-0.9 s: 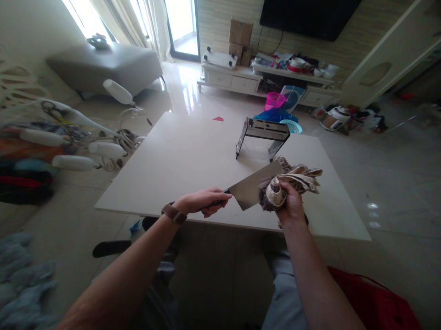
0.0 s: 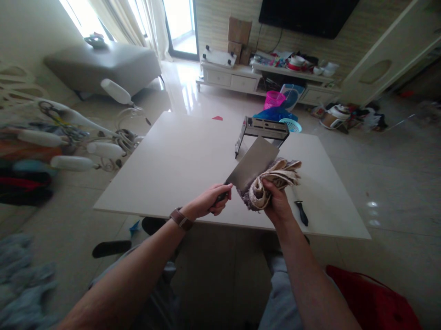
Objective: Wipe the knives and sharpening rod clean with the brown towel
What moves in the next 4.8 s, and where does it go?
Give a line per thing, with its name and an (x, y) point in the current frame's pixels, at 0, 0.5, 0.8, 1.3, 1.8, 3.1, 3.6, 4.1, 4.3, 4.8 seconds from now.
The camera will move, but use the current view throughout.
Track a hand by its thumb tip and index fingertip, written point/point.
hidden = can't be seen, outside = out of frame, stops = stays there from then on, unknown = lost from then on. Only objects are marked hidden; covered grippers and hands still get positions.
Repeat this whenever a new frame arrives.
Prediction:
steel cleaver with black handle: (247, 171) (255, 172) (252, 169) (254, 170) (254, 182) (255, 187) (249, 191) (249, 175) (251, 176) (254, 182)
brown and beige towel: (268, 184) (262, 186) (262, 186) (263, 187) (285, 182) (293, 180) (297, 178) (289, 177) (284, 181) (278, 185)
left hand: (233, 185)/(230, 197) (239, 186)/(235, 205) (233, 182)/(231, 202) (235, 183)/(234, 205) (235, 189)/(229, 209) (238, 193)/(227, 210) (231, 192)/(219, 209) (229, 182)/(222, 201) (231, 183)/(225, 203) (237, 189)/(230, 207)
right hand: (261, 180)/(265, 176) (250, 186)/(256, 180) (248, 188)/(254, 181) (249, 189)/(255, 182) (273, 179)/(279, 175) (284, 176)/(289, 173) (293, 173)/(293, 173) (283, 175)/(286, 172) (276, 177)/(280, 173) (267, 180)/(272, 176)

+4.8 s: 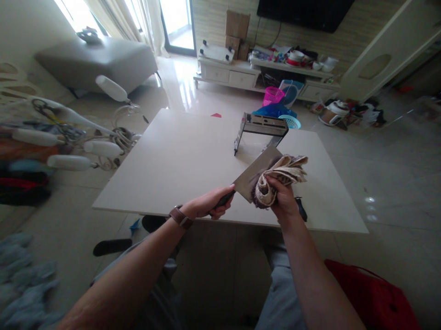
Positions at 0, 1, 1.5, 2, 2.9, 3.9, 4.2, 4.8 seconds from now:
steel cleaver with black handle: (252, 179) (253, 189) (251, 186) (255, 182) (253, 183) (253, 181) (252, 179) (249, 173)
brown and beige towel: (276, 181) (294, 178) (294, 176) (290, 176) (283, 182) (278, 181) (274, 182) (260, 186)
left hand: (235, 185)/(228, 204) (235, 192)/(222, 210) (233, 190)/(223, 208) (237, 191)/(230, 209) (239, 205)/(232, 208) (241, 200)/(231, 208) (241, 199)/(231, 207) (237, 192)/(231, 203)
right hand: (265, 177)/(270, 172) (287, 172)/(293, 170) (288, 170)/(291, 168) (281, 172)/(286, 169) (277, 174)/(280, 172) (270, 175)/(274, 171) (265, 176)/(269, 173) (250, 182)/(254, 178)

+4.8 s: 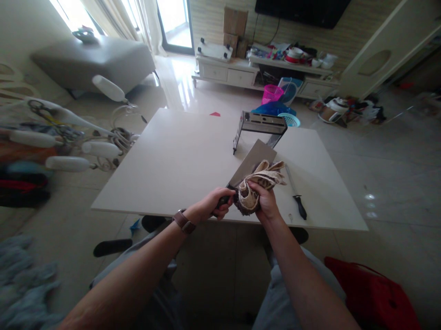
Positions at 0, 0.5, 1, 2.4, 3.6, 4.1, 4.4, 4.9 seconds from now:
steel cleaver with black handle: (247, 172) (247, 170) (248, 181) (245, 177) (247, 175) (250, 184) (250, 185) (247, 175)
brown and beige towel: (258, 185) (257, 186) (276, 181) (284, 175) (276, 176) (290, 174) (297, 175) (277, 176)
left hand: (234, 191)/(228, 203) (233, 190)/(227, 202) (236, 195)/(222, 207) (231, 202)/(215, 203) (236, 203)/(221, 205) (239, 209)/(221, 210) (236, 206)/(218, 209) (235, 199)/(220, 203)
right hand: (248, 181)/(252, 177) (245, 184)/(251, 177) (266, 176)/(271, 171) (275, 170)/(279, 168) (269, 173)/(271, 169) (281, 170)/(286, 168) (289, 170)/(296, 168) (270, 173)/(272, 170)

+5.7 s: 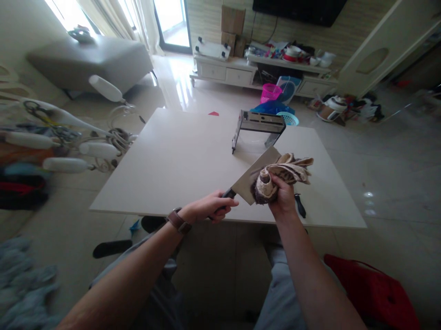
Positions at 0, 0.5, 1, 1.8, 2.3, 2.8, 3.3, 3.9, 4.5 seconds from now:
steel cleaver with black handle: (250, 181) (246, 187) (246, 184) (249, 180) (248, 175) (249, 169) (242, 161) (228, 155) (247, 161)
brown and beige towel: (278, 177) (294, 173) (287, 171) (280, 175) (274, 175) (259, 180) (253, 181) (268, 172) (267, 174)
left hand: (241, 204)/(225, 207) (233, 208)/(213, 211) (236, 203)/(216, 208) (238, 195)/(223, 206) (236, 196)/(223, 203) (236, 188)/(228, 202) (223, 176)/(220, 193) (220, 171)/(218, 182) (234, 189)/(227, 189)
right hand: (268, 174)/(273, 168) (285, 170)/(289, 166) (279, 170)/(281, 166) (271, 171)/(274, 166) (267, 172)/(271, 166) (250, 180)/(254, 173) (242, 185)/(248, 174) (269, 173)/(269, 170) (257, 177)/(261, 170)

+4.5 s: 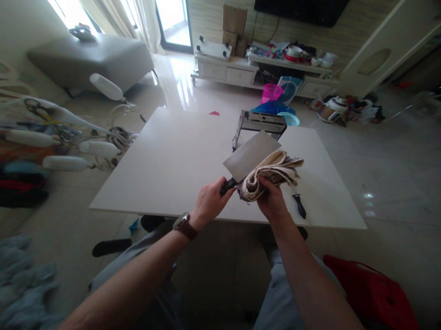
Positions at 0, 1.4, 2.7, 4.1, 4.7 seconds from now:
steel cleaver with black handle: (247, 161) (258, 172) (241, 179) (254, 175) (252, 172)
brown and beige towel: (267, 174) (267, 180) (285, 174) (276, 177) (253, 182)
left hand: (234, 189)/(227, 190) (236, 206)/(234, 209) (205, 197)/(204, 200) (229, 205)/(229, 209) (234, 206)/(232, 207)
right hand: (258, 177)/(261, 171) (256, 178)/(263, 172) (274, 174)/(281, 167) (268, 173)/(273, 169) (244, 182)/(250, 176)

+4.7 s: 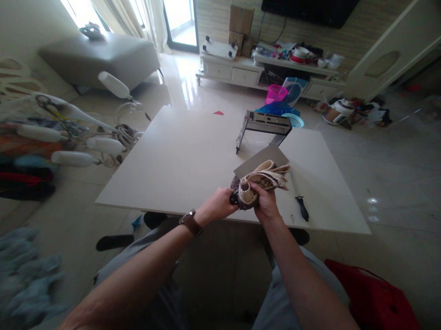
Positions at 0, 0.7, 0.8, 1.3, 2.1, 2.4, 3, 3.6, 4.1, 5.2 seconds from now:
steel cleaver with black handle: (256, 172) (260, 173) (260, 173) (260, 173) (260, 175) (258, 176) (249, 175) (248, 176) (248, 164) (261, 172)
brown and beige towel: (258, 182) (260, 184) (260, 184) (261, 184) (277, 180) (283, 180) (287, 179) (299, 178) (295, 173) (276, 180)
left hand: (238, 205)/(236, 207) (239, 207)/(238, 208) (239, 207)/(238, 208) (239, 206)/(238, 207) (235, 205)/(233, 207) (233, 202)/(228, 204) (217, 195)/(214, 196) (217, 195)/(212, 197) (223, 193)/(215, 194) (236, 204)/(233, 207)
right hand: (249, 182)/(254, 176) (252, 181)/(257, 177) (252, 181)/(258, 176) (253, 181)/(259, 176) (269, 175)/(274, 170) (275, 174)/(280, 170) (278, 174)/(283, 170) (290, 173)/(294, 170) (288, 171)/(292, 167) (267, 176)/(272, 170)

